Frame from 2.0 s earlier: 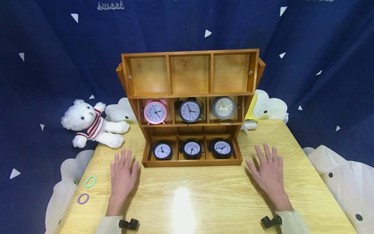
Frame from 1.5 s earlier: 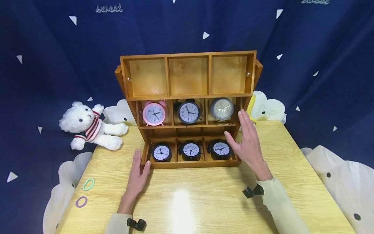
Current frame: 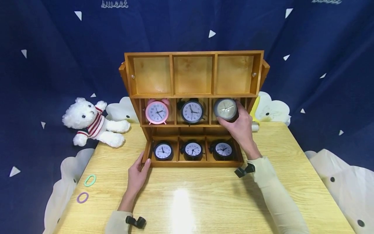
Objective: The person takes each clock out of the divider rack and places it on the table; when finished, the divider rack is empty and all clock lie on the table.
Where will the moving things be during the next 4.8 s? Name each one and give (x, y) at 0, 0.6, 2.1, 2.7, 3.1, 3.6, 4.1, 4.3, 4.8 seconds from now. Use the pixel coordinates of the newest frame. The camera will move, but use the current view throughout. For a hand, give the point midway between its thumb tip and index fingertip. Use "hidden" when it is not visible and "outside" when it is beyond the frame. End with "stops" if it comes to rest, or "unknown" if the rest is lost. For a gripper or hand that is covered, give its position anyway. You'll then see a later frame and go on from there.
gray-blue round alarm clock: (226, 109) (225, 110) (226, 110) (231, 113) (235, 117) (246, 123) (264, 130) (270, 129) (276, 130)
right hand: (227, 109) (226, 110) (227, 110) (232, 113) (236, 116) (247, 123) (265, 129) (271, 130) (277, 130)

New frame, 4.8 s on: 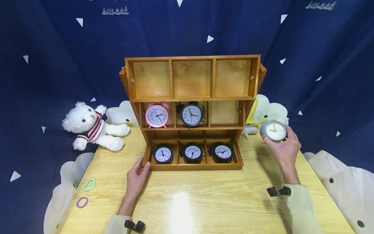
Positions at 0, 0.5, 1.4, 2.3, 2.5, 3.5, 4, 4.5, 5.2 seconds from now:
right hand: (275, 131) (277, 132) (281, 132) (279, 129) (283, 128) (285, 128) (274, 129) (255, 129) (232, 126)

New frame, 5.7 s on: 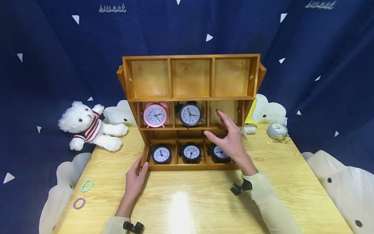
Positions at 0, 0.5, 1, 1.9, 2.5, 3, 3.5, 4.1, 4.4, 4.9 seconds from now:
black twin-bell alarm clock: (190, 114) (190, 114) (190, 114) (189, 114) (189, 114) (195, 118) (203, 123) (222, 134) (235, 140) (266, 149)
right hand: (214, 122) (200, 119) (194, 117) (190, 116) (190, 115) (196, 119) (206, 125) (224, 135) (238, 142) (269, 151)

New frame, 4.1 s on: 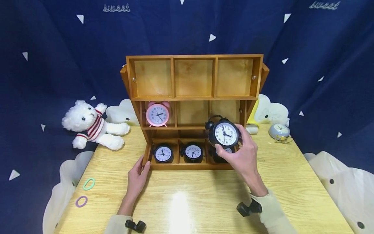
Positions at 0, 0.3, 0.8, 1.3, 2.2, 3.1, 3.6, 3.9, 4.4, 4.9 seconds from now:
black twin-bell alarm clock: (224, 134) (237, 140) (268, 149) (280, 152) (292, 154) stops
right hand: (227, 135) (240, 142) (271, 151) (282, 154) (294, 155) (296, 156) (301, 151) (301, 145) (285, 141) (260, 144)

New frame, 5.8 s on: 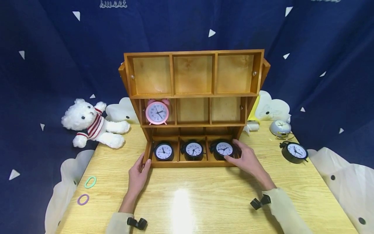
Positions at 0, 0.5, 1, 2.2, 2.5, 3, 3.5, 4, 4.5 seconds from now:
black twin-bell alarm clock: (224, 150) (224, 150) (221, 149) (220, 149) (221, 147) (224, 146) (235, 147) (252, 149) (267, 147)
right hand: (231, 148) (225, 148) (223, 151) (221, 150) (221, 148) (224, 147) (237, 147) (254, 150) (269, 147)

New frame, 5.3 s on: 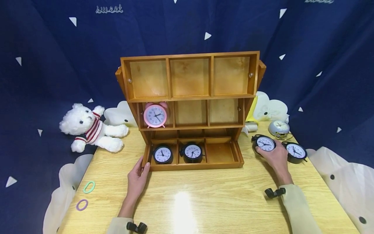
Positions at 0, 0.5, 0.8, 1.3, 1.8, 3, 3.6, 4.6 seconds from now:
right hand: (267, 144) (265, 143) (266, 143) (269, 141) (269, 141) (230, 147) (211, 147) (192, 153)

